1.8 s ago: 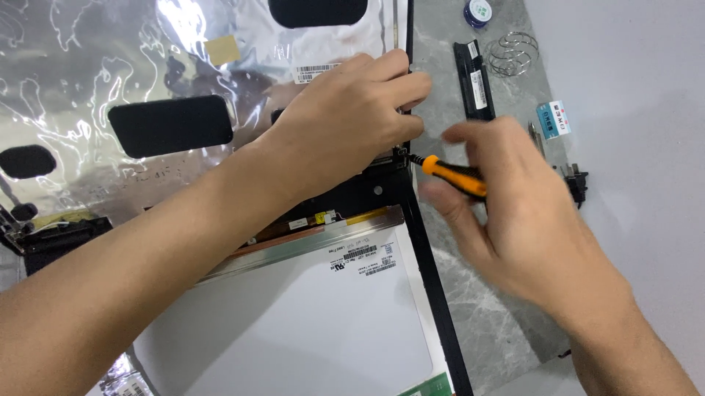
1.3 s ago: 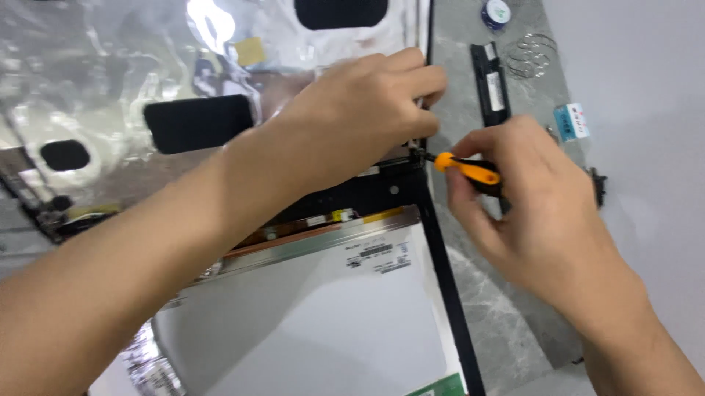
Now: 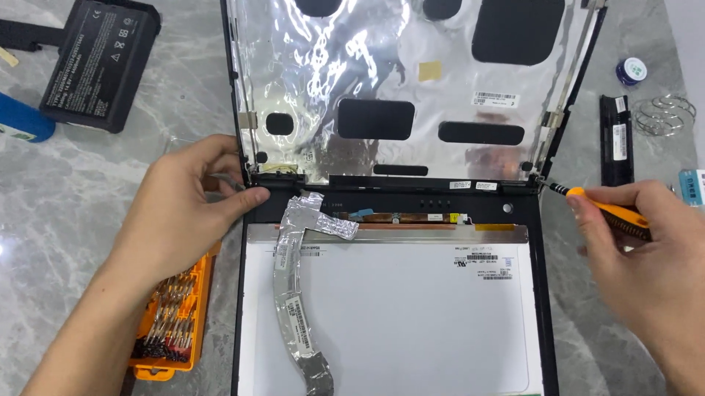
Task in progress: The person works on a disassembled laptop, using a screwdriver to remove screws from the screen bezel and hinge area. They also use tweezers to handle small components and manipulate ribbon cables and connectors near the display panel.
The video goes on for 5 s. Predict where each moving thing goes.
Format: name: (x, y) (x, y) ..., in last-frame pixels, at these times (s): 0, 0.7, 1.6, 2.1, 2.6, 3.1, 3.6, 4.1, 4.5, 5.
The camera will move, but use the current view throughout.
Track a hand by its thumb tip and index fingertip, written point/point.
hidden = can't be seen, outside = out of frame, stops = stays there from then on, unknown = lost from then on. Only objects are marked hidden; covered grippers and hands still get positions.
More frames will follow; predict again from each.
orange and black screwdriver: (604, 211) (605, 208) (615, 206) (610, 205) (600, 201) (607, 201) (591, 203) (610, 202) (603, 201) (609, 202)
left hand: (265, 193)/(246, 181) (257, 196)/(246, 152) (243, 196)/(230, 163) (264, 197)/(258, 161) (262, 202)/(252, 152) (262, 201)/(252, 154) (263, 203)/(254, 152) (262, 202)/(252, 152) (260, 203)/(251, 152) (262, 206)/(244, 153)
right hand: (578, 202)/(590, 200) (592, 202)/(609, 186) (602, 202)/(611, 194) (605, 193)/(614, 188) (605, 195)/(607, 193) (592, 206)/(603, 188) (592, 197)/(595, 187) (586, 197)/(612, 185) (589, 199)/(606, 179) (594, 200)/(598, 197)

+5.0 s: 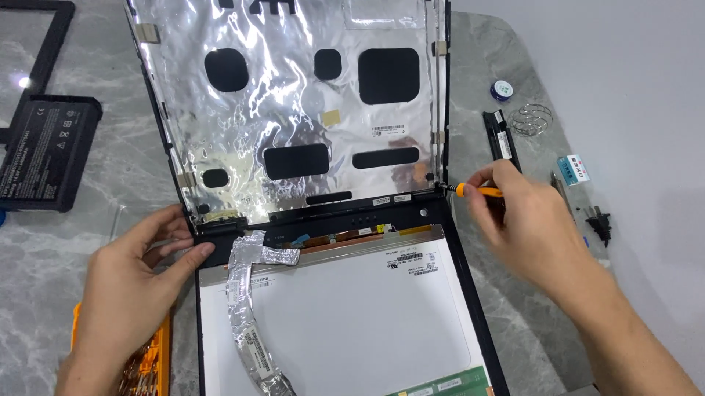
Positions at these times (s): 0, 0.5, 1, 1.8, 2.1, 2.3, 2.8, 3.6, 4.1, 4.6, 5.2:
orange and black screwdriver: (483, 191) (472, 192) (478, 183) (482, 185) (495, 184) (505, 181) (531, 194) (492, 176) (478, 184) stops
curved metal tweezers: hidden hidden hidden hidden hidden hidden hidden hidden hidden (479, 197) (454, 195)
right hand: (471, 192)/(476, 190) (471, 192)/(472, 192) (447, 184)/(460, 180) (463, 192)/(465, 174) (474, 189)/(478, 171) (485, 187)/(487, 171) (487, 178)/(487, 196) (471, 186)/(483, 191) (468, 205)/(473, 196) (475, 206)/(470, 208) (456, 205)/(452, 199)

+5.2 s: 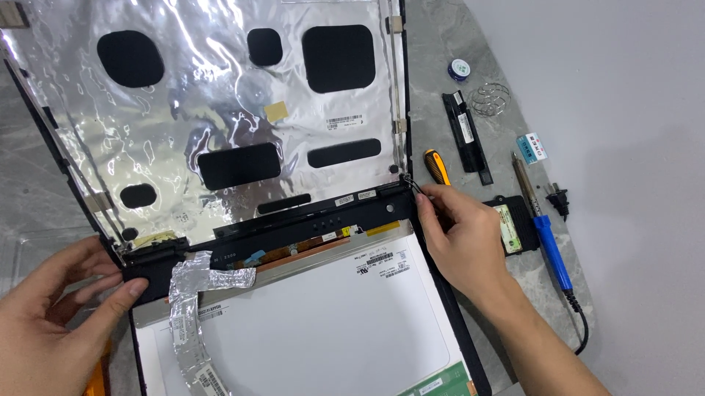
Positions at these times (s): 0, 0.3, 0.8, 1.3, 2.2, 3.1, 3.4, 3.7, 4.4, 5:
curved metal tweezers: (419, 190) (420, 189) (420, 185) (417, 181) (353, 278) outside (274, 386) (302, 370) (494, 272) (466, 260)
left hand: (143, 285)/(102, 239) (143, 285)/(103, 241) (142, 284)/(101, 240) (143, 285)/(101, 242) (122, 376)/(85, 320) outside outside outside outside (194, 386)/(156, 344)
right hand: (421, 201)/(416, 194) (422, 198)/(418, 194) (422, 193)/(418, 194) (435, 189)/(426, 180) (373, 293)/(356, 288) outside outside/(278, 391) (318, 385)/(307, 367) (485, 273)/(480, 258) (462, 260)/(459, 238)

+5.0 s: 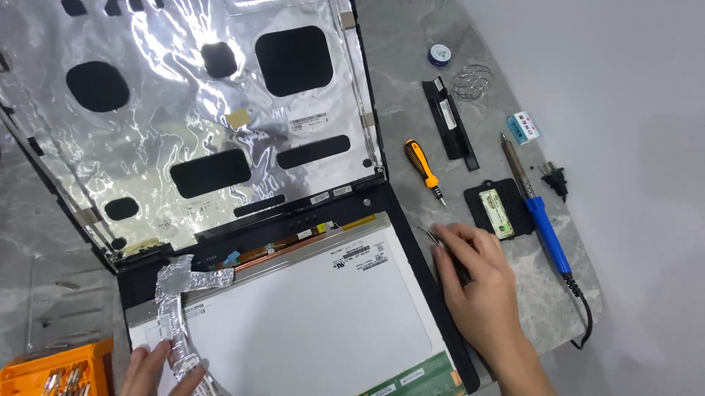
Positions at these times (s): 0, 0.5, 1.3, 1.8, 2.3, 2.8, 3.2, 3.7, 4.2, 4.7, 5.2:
left hand: (204, 382)/(169, 344) (210, 365)/(182, 337) (144, 214)/(101, 207) (147, 214)/(102, 208) (146, 214)/(100, 214) (144, 215)/(97, 210) (145, 214)/(104, 201) (138, 215)/(73, 182) (136, 215)/(65, 173) (119, 221)/(77, 175) (83, 235)/(96, 223)
right hand: (439, 248)/(435, 226) (356, 147)/(366, 147) (374, 141)/(384, 166) (369, 141)/(381, 161) (372, 141)/(384, 161) (368, 141)/(375, 156) (383, 187)/(373, 155) (391, 142)/(386, 121) (364, 123)/(369, 152) (367, 124)/(359, 143) (370, 127)/(361, 139)

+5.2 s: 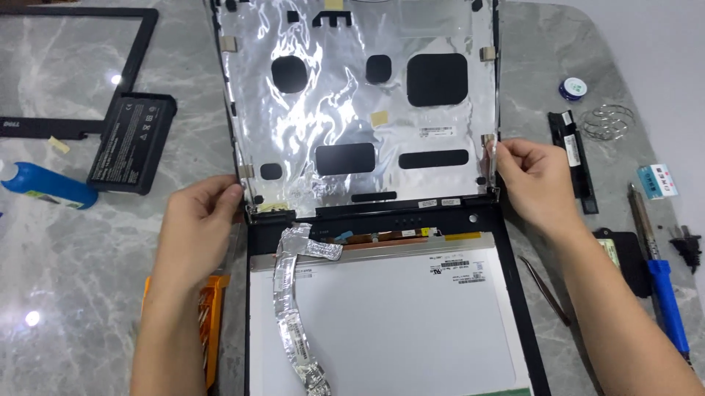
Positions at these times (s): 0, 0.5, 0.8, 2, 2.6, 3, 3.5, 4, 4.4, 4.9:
orange and black screwdriver: hidden hidden hidden (577, 210) (354, 252) (189, 243) (199, 245) (203, 249) (176, 250) (173, 253)
left hand: (241, 187)/(248, 179) (238, 188)/(255, 190) (239, 189)/(256, 192) (239, 226)/(254, 196) (236, 225)/(249, 196) (233, 218)/(243, 214) (232, 216)/(244, 215) (227, 217)/(244, 214) (230, 219)/(249, 204) (234, 221)/(249, 195)
right hand: (494, 148)/(481, 158) (494, 146)/(482, 157) (497, 146)/(483, 158) (585, 214)/(602, 166) (392, 239)/(401, 216) (250, 240)/(250, 220) (252, 242)/(252, 222) (250, 251)/(253, 226) (241, 241)/(236, 233) (245, 250)/(243, 247)

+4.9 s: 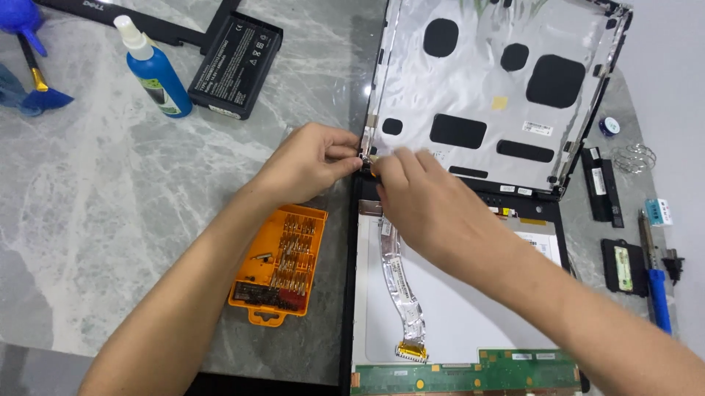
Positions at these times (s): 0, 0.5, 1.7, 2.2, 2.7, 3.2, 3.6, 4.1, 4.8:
orange and black screwdriver: (374, 171) (372, 172) (375, 166) (387, 164) (386, 166) (383, 168) (384, 156) (390, 165) (405, 161)
right hand: (389, 189)/(388, 187) (390, 185)/(381, 184) (372, 178)/(399, 162) (372, 176)/(399, 152) (372, 183)/(394, 154) (380, 177)/(379, 158) (377, 165)/(388, 152) (385, 168)/(385, 157) (399, 168)/(407, 161)

